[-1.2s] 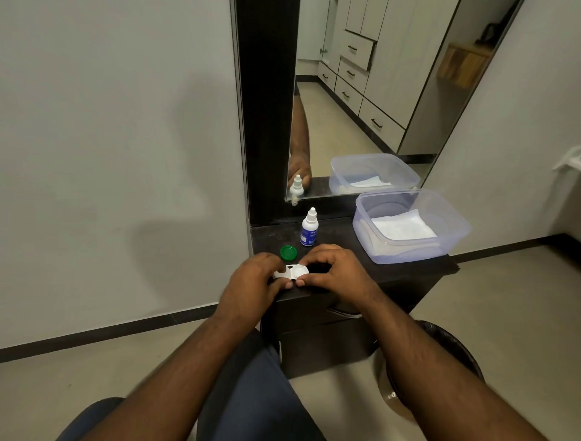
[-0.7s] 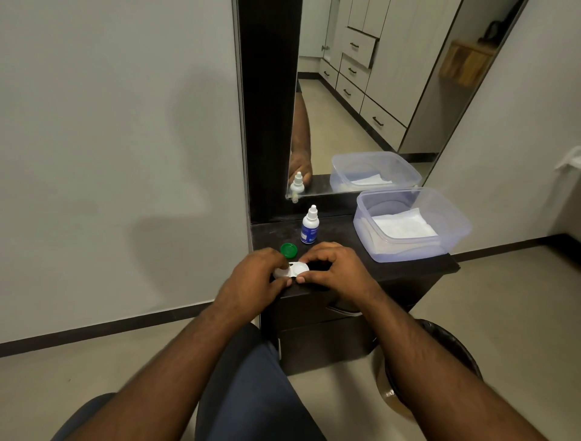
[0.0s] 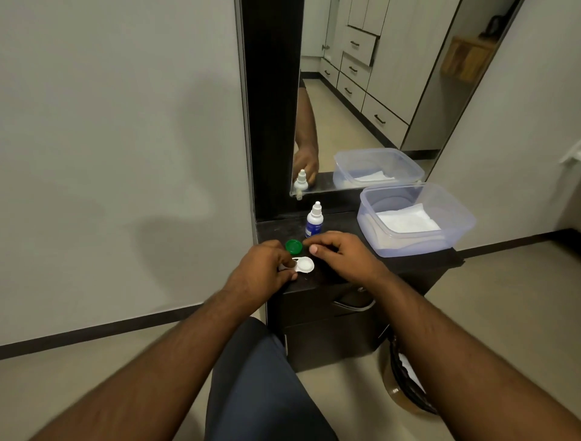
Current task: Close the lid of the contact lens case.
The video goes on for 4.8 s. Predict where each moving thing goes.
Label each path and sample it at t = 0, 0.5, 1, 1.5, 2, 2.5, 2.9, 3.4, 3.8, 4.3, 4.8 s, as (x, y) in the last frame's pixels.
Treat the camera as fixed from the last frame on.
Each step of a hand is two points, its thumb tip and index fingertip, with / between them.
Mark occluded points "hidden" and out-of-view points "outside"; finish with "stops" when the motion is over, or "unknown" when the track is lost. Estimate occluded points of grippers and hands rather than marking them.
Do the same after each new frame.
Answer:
green contact lens case cap: (293, 246) (321, 260) (308, 258) (304, 263) (304, 263) (303, 262) (303, 265) (302, 263) (303, 263) (303, 263) (305, 269)
right hand: (311, 249)/(302, 240) (323, 270)/(325, 266) (312, 271)/(316, 258) (309, 271)/(300, 255) (312, 275)/(296, 243) (296, 271)/(307, 258) (304, 272)/(296, 257) (304, 269)/(296, 252) (307, 268)/(292, 254) (300, 273)/(305, 259) (296, 268)/(312, 258)

